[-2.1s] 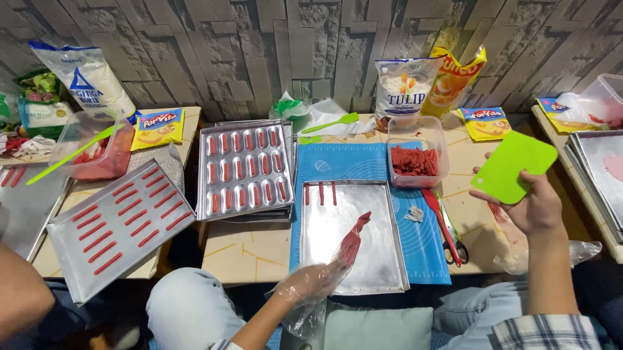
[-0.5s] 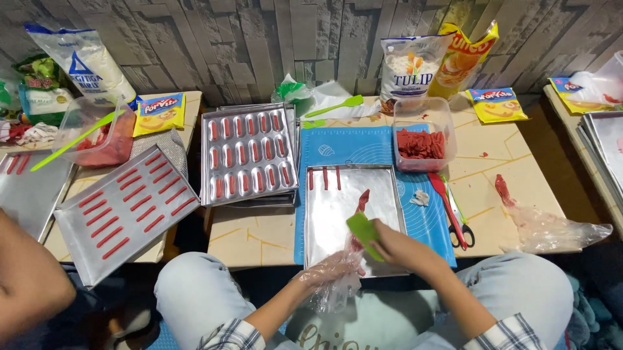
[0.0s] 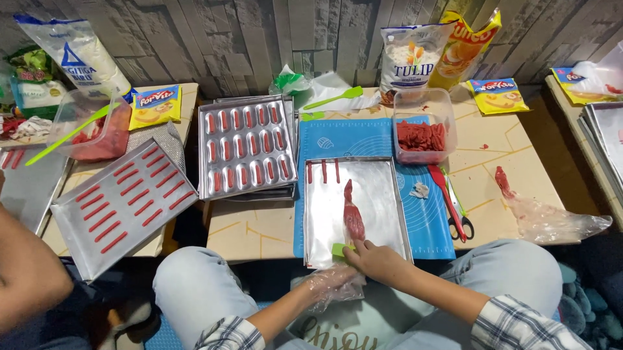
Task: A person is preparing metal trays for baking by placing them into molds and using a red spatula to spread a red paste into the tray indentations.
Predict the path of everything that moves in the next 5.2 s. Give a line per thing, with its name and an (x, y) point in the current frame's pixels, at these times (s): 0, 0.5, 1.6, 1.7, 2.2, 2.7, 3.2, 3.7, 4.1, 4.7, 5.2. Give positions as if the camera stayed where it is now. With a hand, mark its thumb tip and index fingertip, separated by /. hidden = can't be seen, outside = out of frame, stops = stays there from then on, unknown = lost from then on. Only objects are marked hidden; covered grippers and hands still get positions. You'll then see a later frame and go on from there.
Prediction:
green plastic dough scraper: (344, 251) (344, 252) (340, 246) (339, 245) (336, 240) (334, 236) (335, 229) (341, 251) (339, 249) (337, 240) (334, 229)
clear piping bag of red paste: (354, 231) (352, 231) (346, 228) (344, 227) (343, 222) (342, 221) (344, 217) (343, 213) (342, 214) (343, 214) (343, 208)
left hand: (355, 273)/(360, 277) (352, 276)/(352, 277) (354, 287)/(356, 287) (353, 285)/(356, 283) (358, 286)/(358, 289) (360, 287)/(356, 293) (359, 285)/(356, 288) (351, 279)/(356, 285) (352, 280)/(354, 289) (354, 279)/(359, 285) (352, 283)/(358, 277)
right hand: (360, 261)/(350, 247) (360, 259)/(342, 246) (357, 254)/(336, 244) (355, 252)/(335, 243) (355, 249)/(332, 236) (352, 242)/(329, 230) (356, 240)/(332, 223) (367, 252)/(351, 238) (361, 251)/(348, 238) (357, 243)/(344, 230) (354, 229)/(341, 219)

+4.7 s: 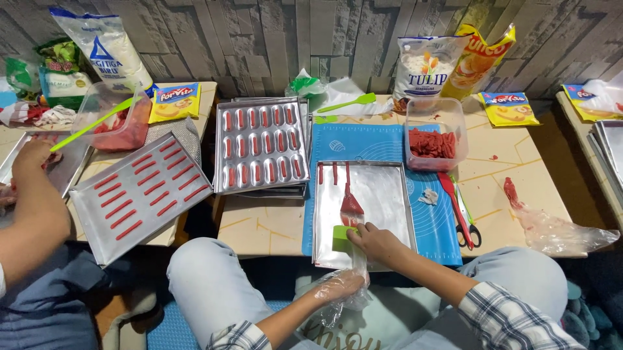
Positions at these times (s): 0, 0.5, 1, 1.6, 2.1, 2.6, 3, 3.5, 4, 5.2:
green plastic dough scraper: (346, 239) (343, 228) (351, 221) (347, 252) (343, 240) (342, 228) (416, 181) (432, 197) (438, 195) (438, 195)
clear piping bag of red paste: (352, 214) (352, 208) (357, 204) (352, 212) (352, 212) (352, 209) (353, 211) (353, 210) (351, 211) (340, 217)
left hand: (361, 278)/(365, 285) (357, 283)/(364, 277) (364, 276)/(368, 280) (361, 276)/(364, 284) (362, 277)/(365, 283) (367, 280)/(370, 288) (370, 284)/(372, 293) (376, 286)/(374, 280) (374, 290)/(369, 282) (346, 212)/(347, 212)
right hand: (365, 243)/(352, 230) (362, 229)/(350, 219) (373, 222)/(357, 207) (368, 255)/(354, 241) (361, 247)/(348, 233) (373, 230)/(367, 213) (437, 198)/(438, 181) (436, 199)/(438, 177) (351, 216)/(359, 212) (346, 230)/(354, 221)

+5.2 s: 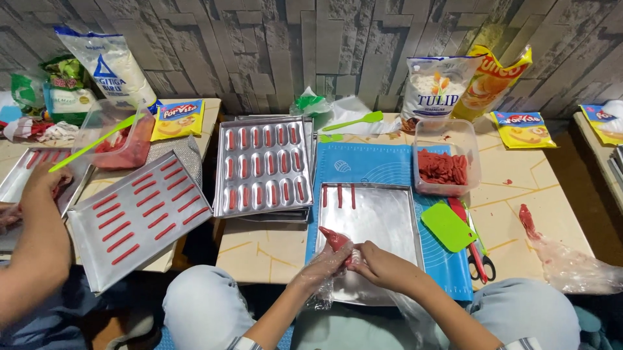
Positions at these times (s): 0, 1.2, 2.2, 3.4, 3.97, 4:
left hand: (351, 245)/(352, 243) (347, 263)/(349, 244) (343, 260)/(343, 247) (341, 250)/(350, 242) (339, 260)/(347, 252) (337, 261)/(346, 252)
right hand: (351, 264)/(359, 253) (354, 257)/(348, 274) (357, 258)/(352, 273) (354, 256)/(348, 268) (355, 272)/(351, 282) (355, 271)/(350, 282)

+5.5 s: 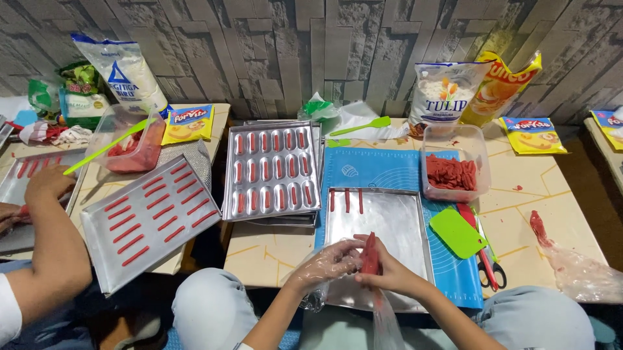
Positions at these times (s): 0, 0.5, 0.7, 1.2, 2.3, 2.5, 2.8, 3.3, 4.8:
clear piping bag of red paste: (371, 264) (395, 244) (399, 241) (397, 235) (375, 213) stops
left hand: (360, 266)/(367, 247) (315, 267)/(324, 264) (323, 282)/(330, 275) (346, 292)/(347, 287) (345, 293)/(347, 285) (345, 292)/(348, 284) (345, 291)/(347, 282) (342, 288)/(347, 284) (345, 292)/(349, 286)
right hand: (356, 279)/(356, 237) (380, 246)/(376, 227) (384, 239)/(378, 230) (377, 226)/(384, 235) (364, 213)/(379, 220) (364, 211)/(379, 219) (364, 212)/(378, 218) (364, 211)/(380, 221) (366, 208)/(378, 214)

